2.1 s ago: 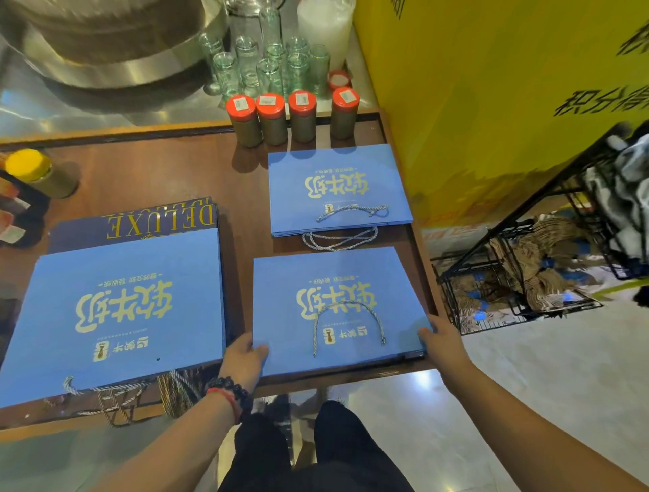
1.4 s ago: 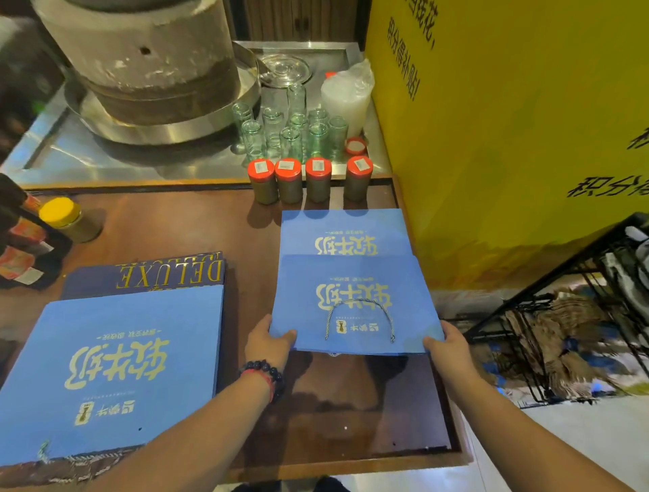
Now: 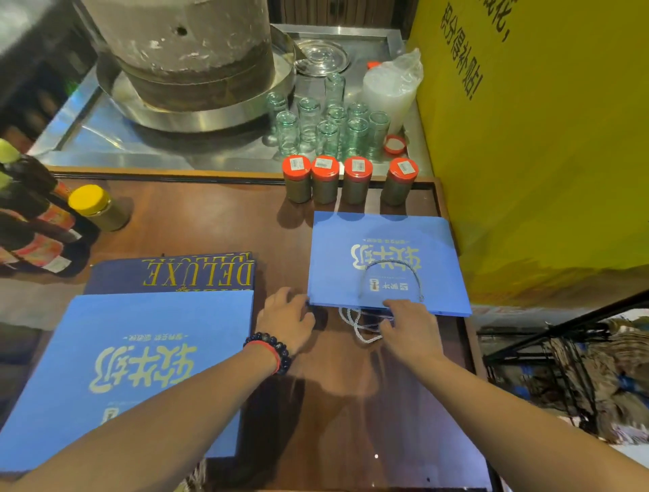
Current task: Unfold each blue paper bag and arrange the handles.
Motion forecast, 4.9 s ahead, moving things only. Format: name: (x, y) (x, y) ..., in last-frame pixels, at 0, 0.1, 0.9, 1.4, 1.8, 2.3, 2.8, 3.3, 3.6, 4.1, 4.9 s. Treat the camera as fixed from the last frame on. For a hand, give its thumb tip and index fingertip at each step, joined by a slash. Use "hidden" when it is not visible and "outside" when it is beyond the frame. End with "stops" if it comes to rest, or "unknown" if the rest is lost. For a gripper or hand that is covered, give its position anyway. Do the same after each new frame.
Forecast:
light blue paper bag: (137, 369) (137, 369) (161, 369) (168, 372) (248, 394) (364, 423) (447, 426) (363, 414) (361, 409) (367, 405) (393, 407)
left hand: (309, 307)/(304, 291) (284, 311)/(281, 292) (71, 382)/(67, 348) (70, 379)/(64, 333) outside/(177, 400) (285, 414)/(242, 426) (326, 403)/(270, 422) (285, 380)/(262, 392) (284, 370)/(279, 366) (354, 386)/(353, 384) (386, 388)/(390, 393)
right hand: (388, 319)/(384, 305) (354, 322)/(355, 316) (213, 372)/(235, 346) (237, 362)/(255, 342) (337, 379)/(344, 392) (440, 405)/(448, 424) (322, 430)/(333, 424) (439, 377)/(460, 401) (487, 374)/(502, 403) (467, 362)/(476, 394) (443, 364)/(434, 360)

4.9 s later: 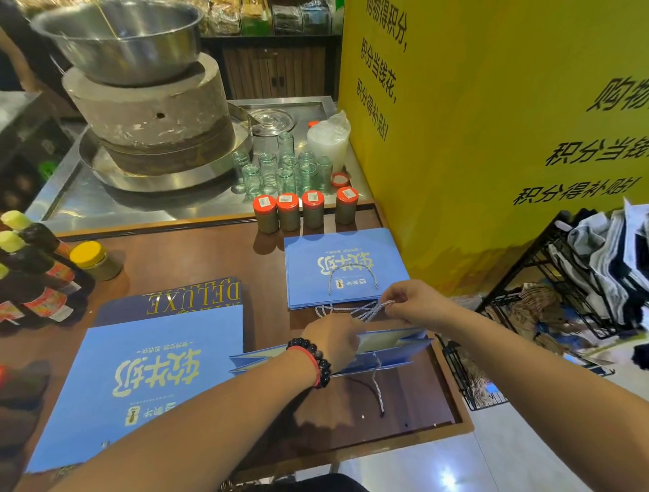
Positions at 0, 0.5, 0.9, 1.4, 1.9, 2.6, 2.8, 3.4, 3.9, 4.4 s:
light blue paper bag: (363, 352) (363, 351) (364, 354) (367, 357) (367, 358) (366, 361) (367, 361) (366, 363) (361, 366) (355, 364)
left hand: (353, 332)/(357, 338) (356, 330)/(348, 342) (359, 331)/(353, 342) (357, 334)/(355, 343) (360, 332)/(369, 330) (360, 333)/(379, 327) (359, 332)/(376, 330) (363, 335)/(369, 343) (357, 330)/(362, 341) (355, 330)/(359, 341)
right hand: (387, 308)/(381, 307) (377, 311)/(372, 316) (370, 324)/(365, 332) (367, 331)/(361, 316) (369, 328)/(356, 317) (381, 343)/(362, 294) (382, 344)/(362, 293) (384, 342)/(364, 308) (370, 341)/(399, 353) (374, 338)/(387, 355)

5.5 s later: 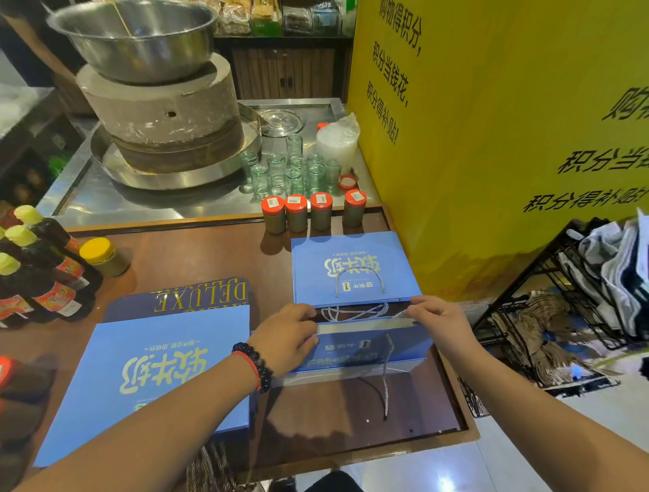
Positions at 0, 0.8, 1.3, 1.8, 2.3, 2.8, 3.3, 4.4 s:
left hand: (315, 337)/(306, 340) (306, 343)/(303, 343) (303, 340)/(302, 339) (291, 347)/(293, 343) (294, 345)/(292, 349) (300, 343)/(301, 345) (301, 345)/(302, 346) (307, 361)/(304, 361)
right hand: (409, 311)/(405, 317) (419, 391)/(416, 399) (446, 411)/(447, 414) (364, 392)/(354, 385) (326, 364)/(319, 374) (312, 357)/(310, 365) (313, 359)/(310, 365) (314, 362)/(306, 367)

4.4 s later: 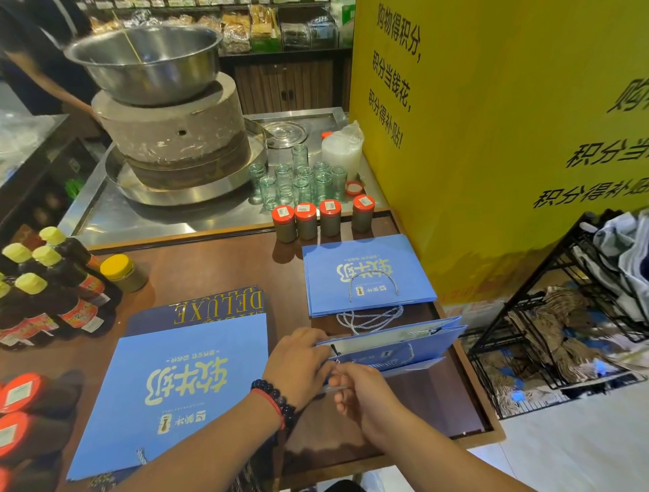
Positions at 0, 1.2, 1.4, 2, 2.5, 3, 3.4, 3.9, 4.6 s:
light blue paper bag: (385, 351) (402, 345) (402, 343) (385, 340) (382, 348) (380, 346) (380, 352) (386, 359) (380, 351)
left hand: (328, 365)/(324, 365) (324, 382)/(326, 372) (323, 379)/(326, 370) (326, 356)/(328, 353) (326, 352)/(325, 355) (327, 351)/(326, 354) (327, 363)/(327, 354) (332, 368)/(332, 348) (321, 362)/(325, 353)
right hand: (335, 366)/(327, 371) (347, 359)/(355, 368) (346, 347)/(354, 360) (358, 361)/(347, 355) (330, 405)/(343, 421) (345, 413)/(350, 414) (402, 306)/(403, 310) (411, 300)/(409, 293) (421, 325)/(407, 321)

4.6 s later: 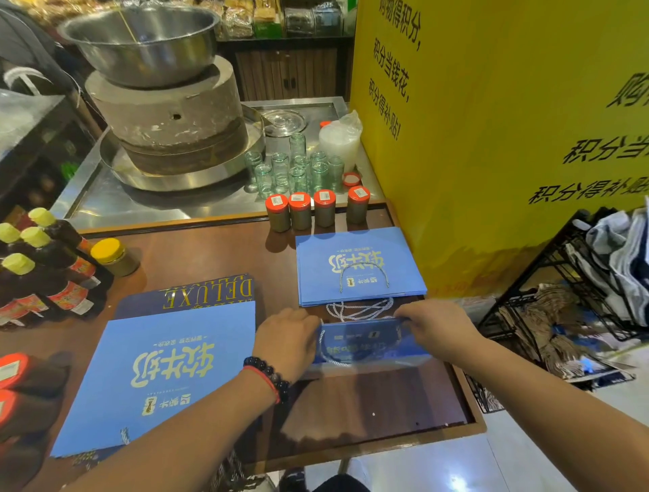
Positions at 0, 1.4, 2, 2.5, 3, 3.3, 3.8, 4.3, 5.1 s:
light blue paper bag: (363, 342) (356, 364) (354, 364) (355, 372) (370, 362) (367, 313) (359, 288) (357, 265) (357, 264)
left hand: (304, 350)/(308, 342) (342, 443)/(342, 410) (312, 444)/(313, 419) (298, 412)/(294, 399) (310, 403)/(298, 381) (313, 357)/(299, 332) (317, 312)/(314, 307) (326, 297)/(313, 290) (291, 303)/(285, 285)
right hand: (406, 318)/(392, 313) (347, 445)/(350, 414) (411, 437)/(410, 411) (422, 391)/(431, 384) (443, 387)/(449, 376) (443, 345)/(446, 328) (416, 301)/(414, 294) (415, 286)/(409, 274) (340, 287)/(336, 279)

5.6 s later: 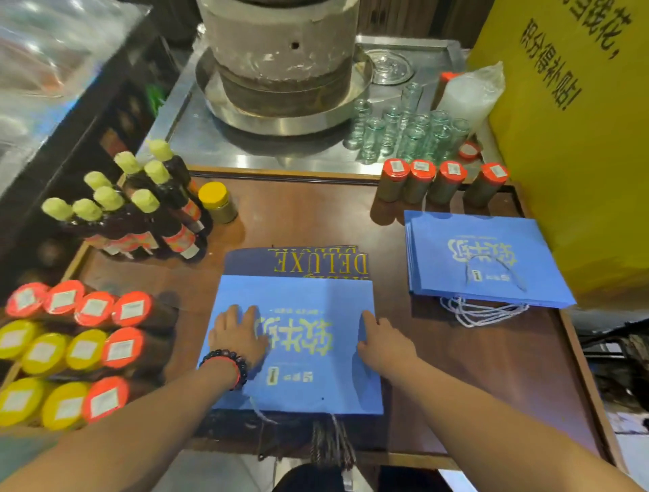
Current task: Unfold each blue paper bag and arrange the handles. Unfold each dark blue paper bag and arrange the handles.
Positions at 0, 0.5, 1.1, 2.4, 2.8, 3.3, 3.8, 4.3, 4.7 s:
light blue paper bag: (295, 342) (312, 332) (477, 357) (492, 372) (531, 368) (539, 367) (541, 368) (531, 368) (530, 370)
left hand: (266, 329)/(253, 305) (258, 335)/(241, 297) (438, 402)/(417, 357) (495, 357)/(474, 355) (496, 349)/(475, 359) (496, 345)/(479, 345) (576, 356)/(557, 357) (554, 358)/(535, 364) (552, 358)/(535, 365)
right hand: (361, 341)/(365, 313) (378, 329)/(385, 320) (534, 345)/(544, 354) (539, 383)/(537, 385) (611, 347)/(635, 358) outside (621, 343)/(599, 343) (588, 326)/(588, 336) (575, 336)/(565, 343)

